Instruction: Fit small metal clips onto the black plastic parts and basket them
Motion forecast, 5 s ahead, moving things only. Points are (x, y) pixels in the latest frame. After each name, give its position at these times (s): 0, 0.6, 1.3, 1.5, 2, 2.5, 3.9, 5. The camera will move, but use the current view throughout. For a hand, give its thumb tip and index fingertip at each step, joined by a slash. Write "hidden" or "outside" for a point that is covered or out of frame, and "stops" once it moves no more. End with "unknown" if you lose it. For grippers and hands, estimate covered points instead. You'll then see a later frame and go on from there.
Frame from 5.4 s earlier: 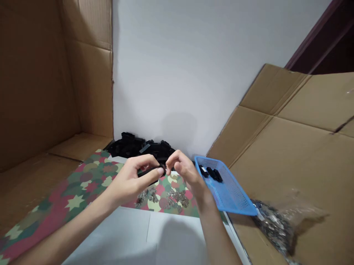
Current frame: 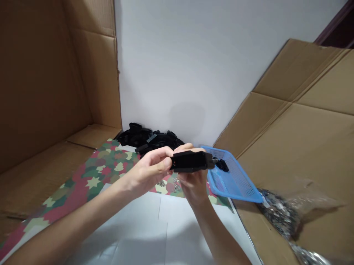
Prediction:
black plastic part: (191, 161) (174, 163) (179, 172) (179, 171) (178, 164) (175, 163) (189, 179) (187, 184)
left hand: (172, 157)/(174, 164) (169, 159)/(168, 151) (177, 169)/(176, 162) (177, 168)/(178, 160) (173, 166)/(171, 163) (169, 166)/(170, 166) (174, 176)/(180, 167) (174, 178)/(185, 170)
right hand: (177, 172)/(183, 156) (188, 145)/(183, 150) (173, 164)/(175, 165) (173, 163)/(175, 164) (175, 165)/(175, 161) (170, 166)/(172, 162) (183, 166)/(176, 178) (179, 182)/(175, 189)

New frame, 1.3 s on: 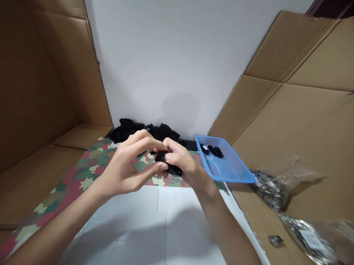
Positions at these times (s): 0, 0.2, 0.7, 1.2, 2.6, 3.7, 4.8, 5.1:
black plastic part: (169, 163) (168, 163) (167, 155) (164, 155) (178, 170) (177, 176) (168, 163) (215, 158)
left hand: (166, 161)/(165, 154) (166, 160)/(166, 152) (161, 158)/(158, 155) (157, 159)/(157, 158) (162, 168)/(167, 159) (162, 171)/(172, 161) (153, 165)/(154, 152) (152, 188)/(156, 166)
right hand: (161, 157)/(164, 157) (162, 155)/(164, 156) (165, 157)/(164, 153) (160, 158)/(160, 154) (171, 157)/(164, 170) (167, 175)/(164, 182) (172, 145)/(155, 162) (211, 149)/(211, 156)

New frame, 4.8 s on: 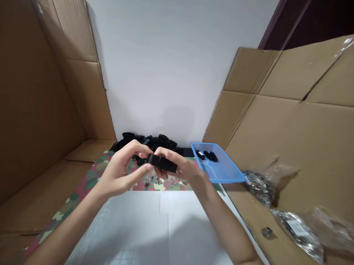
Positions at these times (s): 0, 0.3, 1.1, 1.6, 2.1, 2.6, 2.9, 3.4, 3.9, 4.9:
black plastic part: (163, 163) (202, 160) (185, 205) (185, 204) (185, 202) (183, 210) (183, 210) (180, 210) (178, 211) (178, 215)
thin gray rectangular label: hidden hidden hidden (166, 218) (177, 208) (180, 211) (177, 208) (178, 214) (174, 216) (175, 222)
left hand: (152, 165)/(153, 156) (153, 185)/(155, 168) (168, 239)/(163, 220) (164, 217)/(162, 219) (174, 209)/(171, 210) (178, 215)/(177, 218) (180, 215)/(177, 217) (175, 216)/(174, 222) (174, 225)/(169, 226) (178, 238)/(171, 238)
right hand: (164, 151)/(154, 164) (198, 153)/(199, 158) (183, 198)/(183, 201) (183, 198)/(182, 202) (191, 191)/(178, 194) (190, 203)/(177, 199) (189, 203)/(177, 199) (187, 203)/(174, 203) (181, 205)/(175, 209) (180, 208)/(177, 216)

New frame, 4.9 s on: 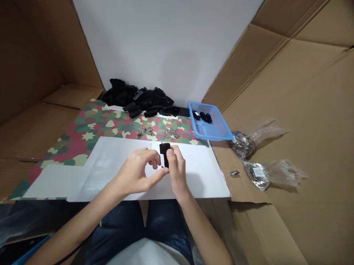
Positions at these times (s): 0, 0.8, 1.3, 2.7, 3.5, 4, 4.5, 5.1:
black plastic part: (165, 155) (163, 160) (165, 163) (164, 177) (172, 173) (164, 170) stops
thin gray rectangular label: (162, 159) hidden hidden hidden (146, 171) (158, 187) (161, 182) (160, 188)
left hand: (164, 169)/(157, 169) (154, 168)/(154, 169) (158, 171)/(155, 174) (152, 184)/(153, 188) (143, 173)/(138, 178) (151, 190)/(148, 186) (145, 176)/(146, 178) (150, 186)/(150, 194)
right hand: (169, 149)/(165, 156) (162, 159)/(166, 156) (161, 169)/(168, 162) (161, 182)/(166, 173) (170, 174)/(173, 172) (162, 181)/(166, 186) (167, 180)/(169, 187) (167, 187)/(167, 195)

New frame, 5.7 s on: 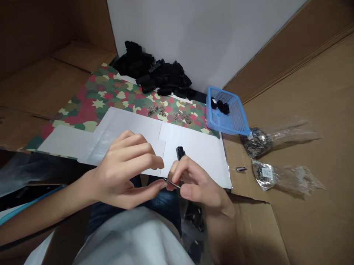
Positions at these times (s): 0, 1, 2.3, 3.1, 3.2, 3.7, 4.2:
black plastic part: (181, 154) (183, 157) (165, 173) (162, 179) (162, 178) (162, 175) (171, 171)
thin gray rectangular label: (173, 183) (219, 173) (175, 175) (171, 179) (171, 179) (169, 176) (176, 173)
left hand: (163, 177)/(160, 172) (182, 159)/(183, 155) (165, 184)/(172, 175) (162, 191)/(171, 183) (163, 191)/(170, 182) (164, 187)/(169, 178) (171, 176)/(177, 167)
right hand: (180, 189)/(176, 183) (222, 171)/(222, 175) (185, 181)/(174, 178) (178, 183)/(168, 184) (177, 186)/(167, 183) (178, 184)/(166, 178) (186, 171)/(177, 164)

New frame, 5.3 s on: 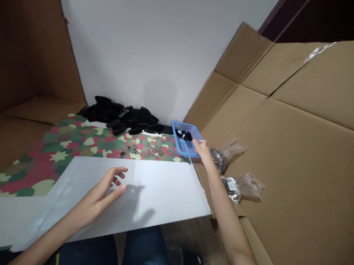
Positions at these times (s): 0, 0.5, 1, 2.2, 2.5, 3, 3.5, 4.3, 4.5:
black plastic part: hidden hidden hidden (144, 106) (141, 106) (138, 102) (134, 99) (145, 105) (151, 113)
small metal clip: hidden hidden hidden hidden hidden hidden (152, 117) (164, 115) (170, 111)
left hand: (123, 182)/(126, 173) (130, 183)/(130, 172) (135, 143)/(133, 139) (137, 109)/(141, 109) (134, 105)/(143, 108) (134, 103)/(144, 105) (129, 102)/(136, 103) (136, 104)/(142, 108) (151, 119)/(147, 111)
right hand: (193, 140)/(195, 143) (149, 168)/(147, 171) (158, 153)/(161, 150) (159, 150)/(162, 145) (158, 151)/(160, 147) (159, 143)/(160, 143) (154, 117)/(154, 116) (166, 115)/(169, 116) (173, 113)/(176, 115)

